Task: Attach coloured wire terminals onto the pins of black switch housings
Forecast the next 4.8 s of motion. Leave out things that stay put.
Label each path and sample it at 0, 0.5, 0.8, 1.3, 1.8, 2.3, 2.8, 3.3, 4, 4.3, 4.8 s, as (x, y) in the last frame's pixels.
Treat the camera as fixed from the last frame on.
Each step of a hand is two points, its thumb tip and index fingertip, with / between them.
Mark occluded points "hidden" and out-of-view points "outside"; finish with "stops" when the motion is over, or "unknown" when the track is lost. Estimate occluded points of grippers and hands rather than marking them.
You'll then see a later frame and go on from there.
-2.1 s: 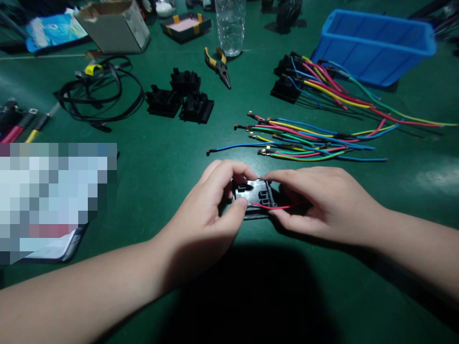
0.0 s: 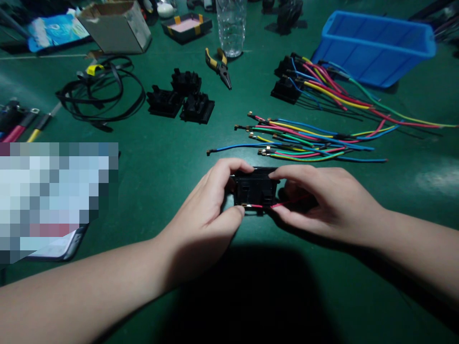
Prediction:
left hand: (238, 208)/(250, 173) (241, 210)/(251, 175) (240, 208)/(251, 174) (240, 210)/(254, 180) (242, 208)/(252, 180) (244, 208)/(251, 180) (243, 209)/(252, 181) (244, 207)/(251, 181) (246, 203)/(254, 180) (246, 203)/(254, 179) (245, 198)/(252, 179)
right hand: (277, 207)/(270, 185) (279, 207)/(270, 186) (277, 206)/(269, 185) (277, 208)/(269, 185) (277, 208)/(268, 186) (278, 209)/(268, 185) (278, 208)/(268, 185) (280, 209)/(268, 185) (279, 207)/(267, 182) (278, 208)/(266, 182) (274, 210)/(261, 180)

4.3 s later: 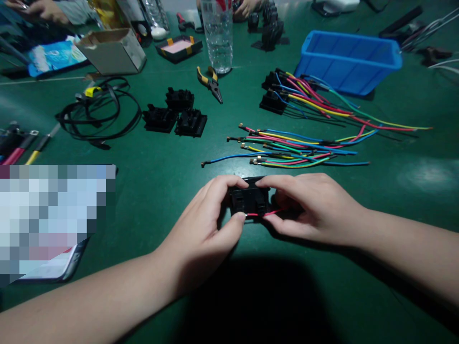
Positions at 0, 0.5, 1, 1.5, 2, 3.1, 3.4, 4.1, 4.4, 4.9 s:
black switch housing with red wire: (250, 200) (248, 199) (250, 200) (250, 207) stops
left hand: (239, 212)/(245, 189) (238, 208)/(244, 188) (242, 205)/(241, 186) (244, 204)/(245, 197) stops
right hand: (270, 216)/(257, 191) (266, 218)/(252, 189) (267, 221)/(253, 188) (264, 223)/(252, 196) (263, 223)/(255, 205) (275, 187)/(268, 172) (274, 184)/(267, 167) (274, 188)/(264, 184) (275, 184)/(268, 172) (277, 180)/(272, 168)

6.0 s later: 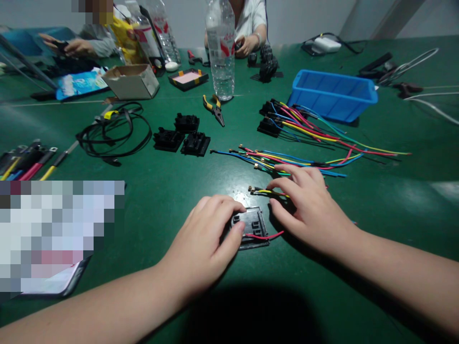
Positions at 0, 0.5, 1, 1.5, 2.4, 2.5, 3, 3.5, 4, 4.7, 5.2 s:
long blue wire with terminal: (273, 169) (273, 170) (270, 176) (279, 194) (279, 196) (279, 197) (289, 197) (295, 199) (298, 203) (300, 207) (306, 205)
left hand: (241, 224)/(246, 216) (240, 224)/(245, 216) (240, 224)/(246, 216) (242, 225)/(246, 217) (243, 225)/(246, 217) (242, 224)/(246, 216) (243, 224)/(246, 217) (242, 225)/(246, 218) (241, 224)/(246, 217) (255, 243)/(249, 216) (254, 241)/(258, 216)
right hand: (273, 200)/(269, 192) (273, 198)/(269, 181) (279, 203)/(266, 186) (287, 200)/(278, 201) (282, 203)/(268, 198) (283, 205)/(267, 195) (282, 203)/(271, 197) (277, 204)/(271, 199) (274, 205)/(269, 204) (274, 211)/(263, 203) (275, 211)/(264, 204)

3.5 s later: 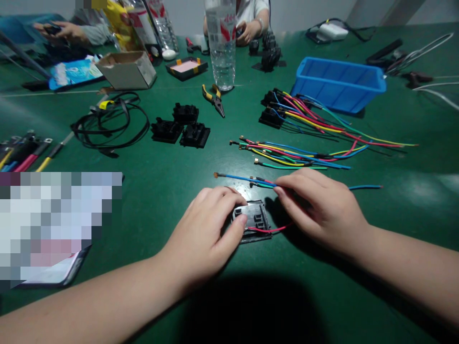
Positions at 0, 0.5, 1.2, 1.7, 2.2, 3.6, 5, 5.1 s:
black switch housing with red wire: (251, 221) (251, 221) (252, 222) (253, 222) (250, 221) (241, 214) stops
long blue wire with terminal: (298, 189) (302, 193) (306, 196) (313, 194) (320, 196) (316, 209) stops
left hand: (243, 217)/(247, 210) (242, 215)/(247, 209) (256, 235)/(250, 207) (255, 233)/(259, 207) (250, 231)/(259, 208) (242, 223)/(248, 198) stops
right hand: (279, 195)/(272, 190) (276, 197)/(270, 195) (276, 202)/(265, 194) (277, 202)/(265, 195) (279, 200)/(273, 200) (276, 218)/(271, 220) (273, 219)/(264, 217) (273, 221)/(261, 219)

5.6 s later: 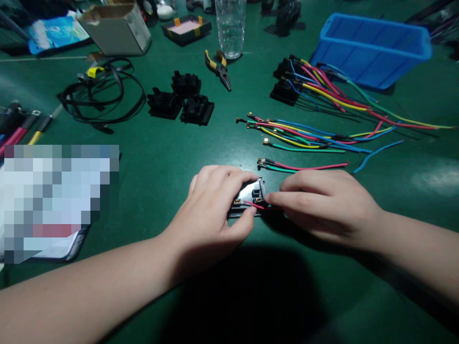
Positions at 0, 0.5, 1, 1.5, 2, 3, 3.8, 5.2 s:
left hand: (249, 207)/(257, 182) (250, 207)/(258, 182) (249, 206)/(258, 182) (248, 207)/(257, 182) (243, 201)/(255, 202) (240, 199)/(256, 203) (240, 198)/(256, 202) (248, 202)/(258, 196)

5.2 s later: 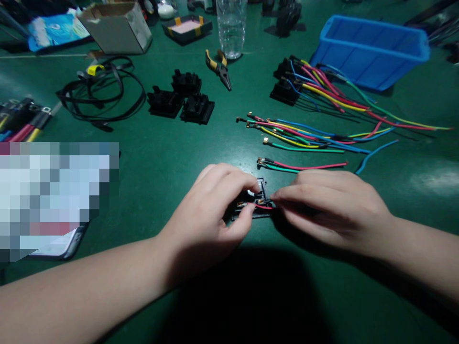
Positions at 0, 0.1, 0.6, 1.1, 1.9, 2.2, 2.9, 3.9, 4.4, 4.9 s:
left hand: (248, 201)/(257, 195) (247, 202)/(257, 197) (249, 203)/(260, 206) (250, 204)/(257, 200) (250, 203)/(258, 200) (249, 203)/(258, 200) (250, 203)/(258, 201) (250, 204)/(259, 202) (245, 203)/(256, 213) (244, 206)/(252, 220)
right hand: (286, 208)/(273, 205) (286, 207)/(273, 205) (282, 209)/(276, 209) (283, 212)/(265, 208) (285, 213)/(265, 206) (284, 216)/(265, 209) (283, 211)/(271, 206) (286, 208)/(283, 209) (287, 207)/(278, 207) (287, 212)/(279, 212)

